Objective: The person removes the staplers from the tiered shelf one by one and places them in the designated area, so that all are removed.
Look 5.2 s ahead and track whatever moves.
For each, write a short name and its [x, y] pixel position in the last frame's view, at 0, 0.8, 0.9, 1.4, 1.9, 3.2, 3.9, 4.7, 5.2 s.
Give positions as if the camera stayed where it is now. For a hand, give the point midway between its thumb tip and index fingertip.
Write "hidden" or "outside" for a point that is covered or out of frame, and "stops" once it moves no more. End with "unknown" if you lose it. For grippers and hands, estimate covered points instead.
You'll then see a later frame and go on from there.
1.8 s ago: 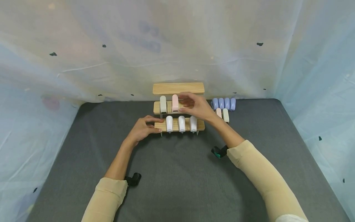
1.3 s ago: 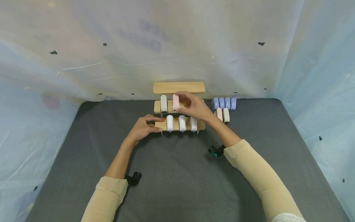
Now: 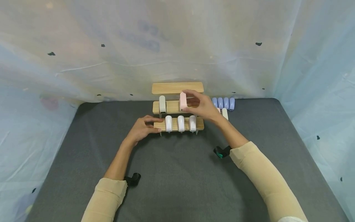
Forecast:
pink mini stapler: [183, 101] [197, 100] [199, 100] [208, 102] [218, 104] [234, 113] [233, 115] stops
right hand: [179, 100] [195, 99] [197, 99] [207, 101] [216, 104] [232, 112] [231, 114] stops

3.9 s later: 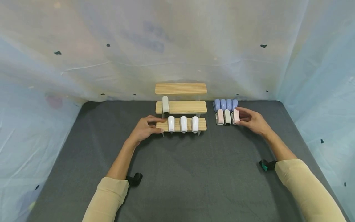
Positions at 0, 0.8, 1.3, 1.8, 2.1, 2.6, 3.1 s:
right hand: [233, 116] [231, 116] [233, 115] [234, 112] [232, 110] [221, 106] [210, 103]

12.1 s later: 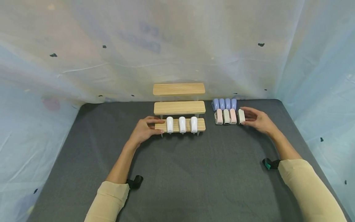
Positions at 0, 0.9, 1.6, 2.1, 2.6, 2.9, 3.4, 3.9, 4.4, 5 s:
right hand: [239, 116] [236, 115] [236, 115] [238, 115] [238, 114] [234, 113] [227, 115] [217, 121] [207, 123] [198, 123]

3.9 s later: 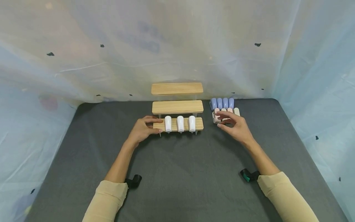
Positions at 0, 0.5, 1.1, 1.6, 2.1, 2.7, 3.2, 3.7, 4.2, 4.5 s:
white mini stapler: [192, 124] [192, 124] [192, 124] [192, 124] [192, 124] [193, 124] [201, 124] [209, 125] [217, 127] [221, 128]
right hand: [215, 120] [205, 122] [196, 122] [191, 123] [188, 123] [190, 124] [198, 124] [206, 124] [215, 126] [218, 127]

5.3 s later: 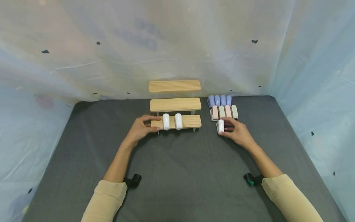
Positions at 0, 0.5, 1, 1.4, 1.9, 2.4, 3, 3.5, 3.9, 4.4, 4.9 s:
right hand: [218, 127] [218, 126] [222, 123] [219, 118] [205, 119] [194, 119] [183, 119] [178, 120] [175, 121] stops

